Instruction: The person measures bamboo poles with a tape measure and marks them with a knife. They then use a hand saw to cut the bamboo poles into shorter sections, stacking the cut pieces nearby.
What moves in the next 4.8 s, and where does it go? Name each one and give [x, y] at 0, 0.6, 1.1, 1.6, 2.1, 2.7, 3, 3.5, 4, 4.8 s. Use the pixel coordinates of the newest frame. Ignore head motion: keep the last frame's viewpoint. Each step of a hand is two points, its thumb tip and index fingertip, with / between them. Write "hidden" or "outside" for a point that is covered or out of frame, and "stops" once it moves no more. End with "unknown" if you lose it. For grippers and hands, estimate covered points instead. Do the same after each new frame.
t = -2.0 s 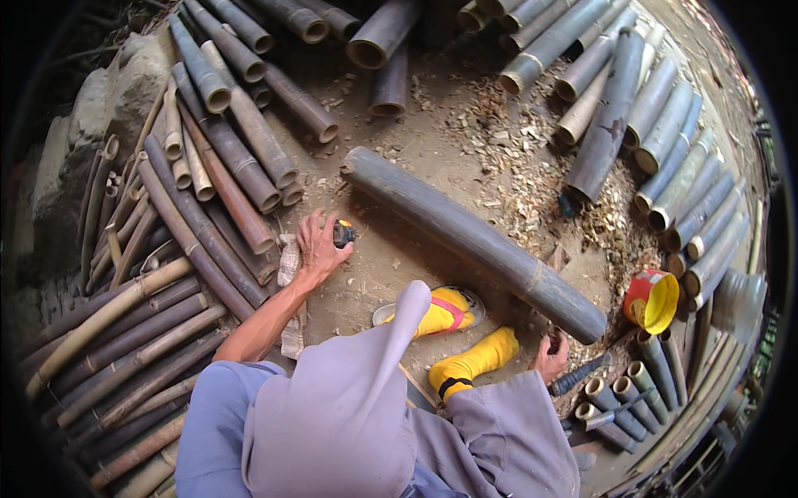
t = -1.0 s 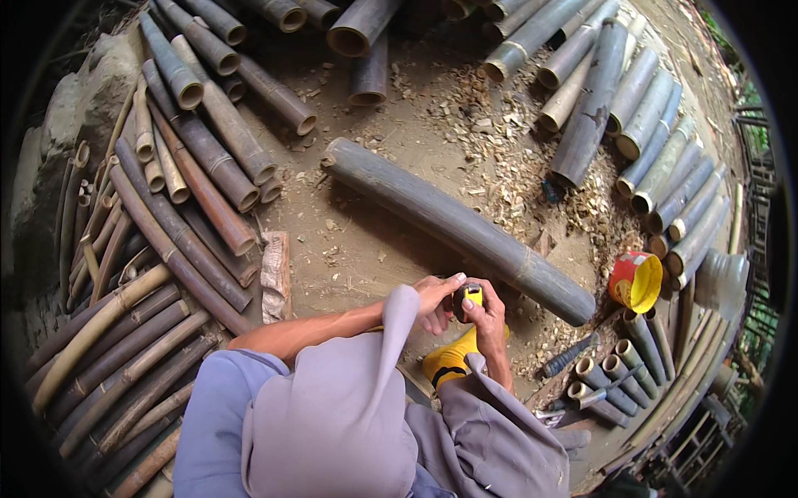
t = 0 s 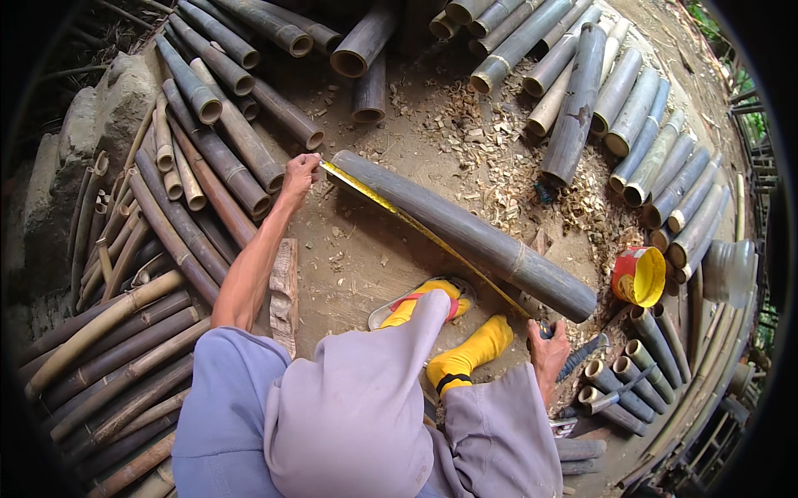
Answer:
black and orange tape measure: [545, 331] [598, 329] [598, 321] [598, 321] [601, 317] [597, 322] [599, 327] [605, 330] [609, 338] [599, 319]
thick dark bamboo pole: [468, 234] [468, 234] [468, 234] [468, 234] [470, 242] [457, 231] [457, 236] [462, 235] [464, 235] [448, 224]
left hand: [318, 154]/[321, 162] [312, 151]/[313, 156] [312, 152]/[305, 149] [526, 246]/[537, 238] [568, 307]/[592, 307] [555, 287]/[560, 283] [543, 280]/[546, 274] [548, 287]/[547, 281] [550, 293]/[550, 287] [566, 303]/[592, 300]
right hand: [531, 322]/[548, 329] [589, 320]/[602, 328] [589, 314]/[603, 320] [590, 313]/[604, 317] [593, 312]/[611, 312] [591, 317]/[603, 317] [591, 317]/[604, 317] [598, 322]/[608, 322] [599, 326]/[610, 326] [591, 313]/[603, 314]

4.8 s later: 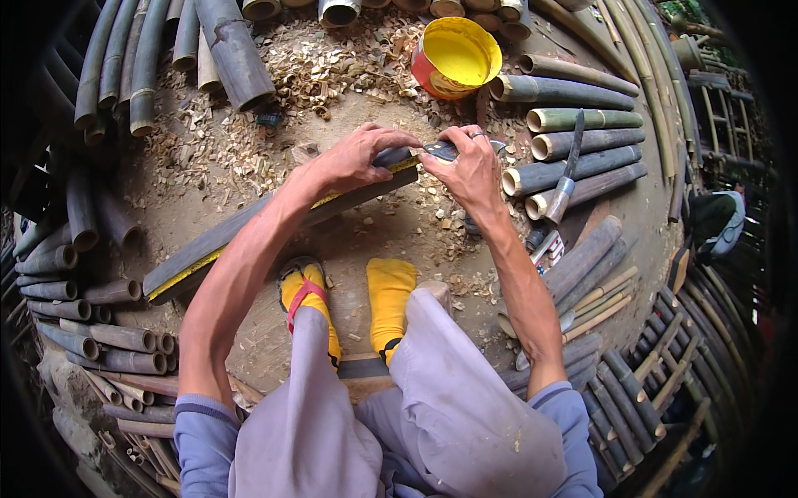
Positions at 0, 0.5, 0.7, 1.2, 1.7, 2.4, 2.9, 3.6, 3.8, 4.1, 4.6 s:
thick dark bamboo pole: [262, 218] [300, 206] stops
curved knife with black wrapped handle: [473, 222] [473, 222] [482, 187] [484, 216] [428, 215] [427, 213] [426, 211] [427, 210] [439, 221] [485, 178] [485, 161]
left hand: [386, 178]/[413, 143] [388, 183]/[422, 165] stops
right hand: [424, 157]/[443, 141] [451, 137]/[461, 129] [478, 167]/[493, 155] [478, 209]/[495, 189] [426, 228]/[428, 207] [424, 223]/[428, 203] [424, 224]/[428, 202] [424, 224]/[428, 203] [439, 233]/[442, 214] [476, 192]/[501, 164] [484, 170]/[501, 140]

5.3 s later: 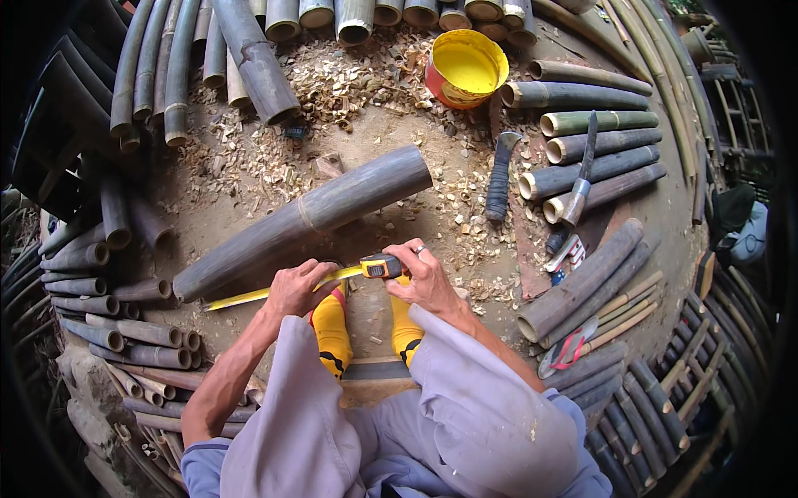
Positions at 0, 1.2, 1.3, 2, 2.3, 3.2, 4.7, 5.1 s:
black and orange tape measure: [382, 266] [493, 240] stops
thick dark bamboo pole: [305, 217] [306, 215] [306, 214] [306, 221] [306, 205] [299, 205] [281, 220] [282, 220]
hand saw with white and red handle: [566, 253] [566, 253] [566, 253] [566, 253] [566, 253] [566, 253] [639, 322] [542, 305]
left hand: [337, 284]/[335, 268] [285, 245]/[292, 193] [287, 247]/[294, 195] [279, 248]/[280, 198] [278, 235]/[283, 182] [245, 267]/[251, 241] [362, 220]/[373, 169] [400, 197]/[389, 159]
right hand: [392, 281]/[390, 250] [391, 239]/[410, 223] [395, 244]/[413, 227] [451, 382]/[459, 376] [466, 389]/[473, 383] [525, 305]/[533, 295] [605, 342]/[609, 343] [525, 388]/[548, 363]

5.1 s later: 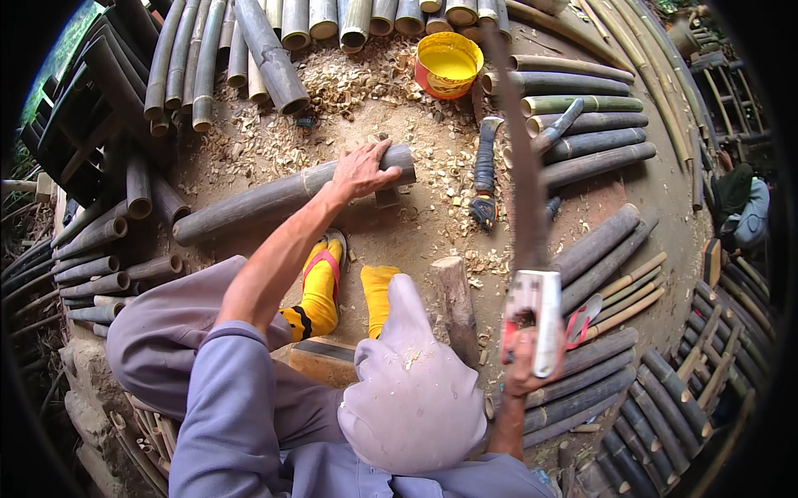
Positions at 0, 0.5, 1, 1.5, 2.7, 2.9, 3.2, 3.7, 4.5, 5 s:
hand saw with white and red handle: [530, 249] [438, 238] [436, 246] [433, 241] [439, 263] [431, 199] [442, 262] [432, 230] [441, 268] [438, 261]
left hand: [397, 172]/[389, 142] [408, 161]/[395, 147] [407, 166]/[394, 150] [408, 165]/[394, 148] [396, 189]/[389, 154] [404, 187]/[396, 152] [398, 190]/[390, 154] stops
right hand: [524, 341]/[546, 315] [444, 307]/[464, 280] [444, 322]/[461, 297] [440, 312]/[454, 289] [454, 344]/[464, 321] [441, 280]/[451, 256] [454, 335]/[463, 315] [439, 289]/[447, 271] [451, 319]/[455, 299] [446, 316]/[451, 310]

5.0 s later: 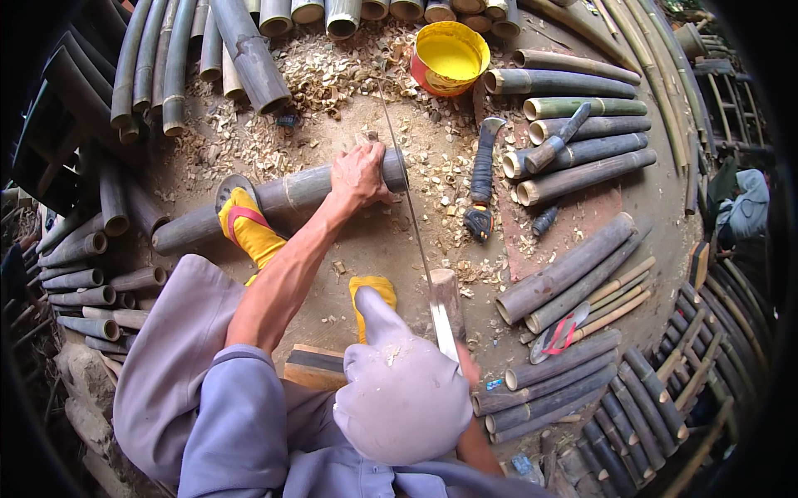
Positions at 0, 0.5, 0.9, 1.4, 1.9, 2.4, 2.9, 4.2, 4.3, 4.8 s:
hand saw with white and red handle: [429, 280] [416, 235] [427, 278] [417, 239] [406, 202] [411, 211] [412, 229] [411, 219] [407, 207] [411, 221]
right hand: [436, 334]/[441, 329] [429, 301]/[437, 274] [433, 331]/[441, 312] [427, 303]/[437, 278] [415, 271]/[423, 250] [418, 274]/[425, 255] [421, 291]/[431, 267] [423, 279]/[427, 260] [418, 265]/[423, 252] [418, 279]/[427, 266]

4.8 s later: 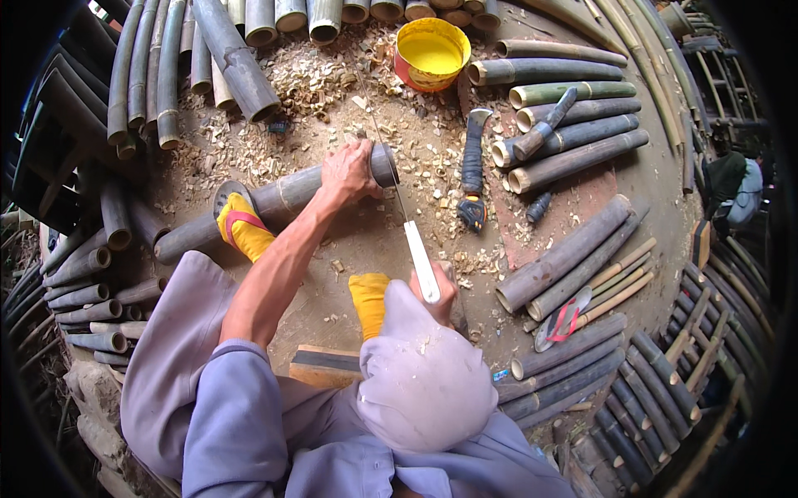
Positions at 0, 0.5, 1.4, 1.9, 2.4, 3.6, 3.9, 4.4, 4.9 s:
hand saw with white and red handle: [405, 217] [415, 244] [402, 230] [402, 230] [412, 232] [414, 261] [413, 220] [412, 203] [405, 198]
short wooden log block: [456, 311] [456, 311] [482, 296] [565, 216] stops
left hand: [378, 197]/[368, 158] [373, 193]/[365, 153] [368, 188]/[363, 145] [369, 194]/[361, 152] [381, 190]/[371, 152] [367, 186]/[360, 146] [381, 184]/[375, 146] [384, 181]/[380, 140] [379, 183]/[374, 142]
right hand: [416, 272]/[423, 259] [420, 297]/[433, 277] [442, 327]/[487, 305] [499, 244]/[527, 221] [413, 281]/[429, 249] [424, 309]/[428, 281] [419, 256]/[423, 228] [420, 240]/[425, 213] [415, 234]/[418, 209]

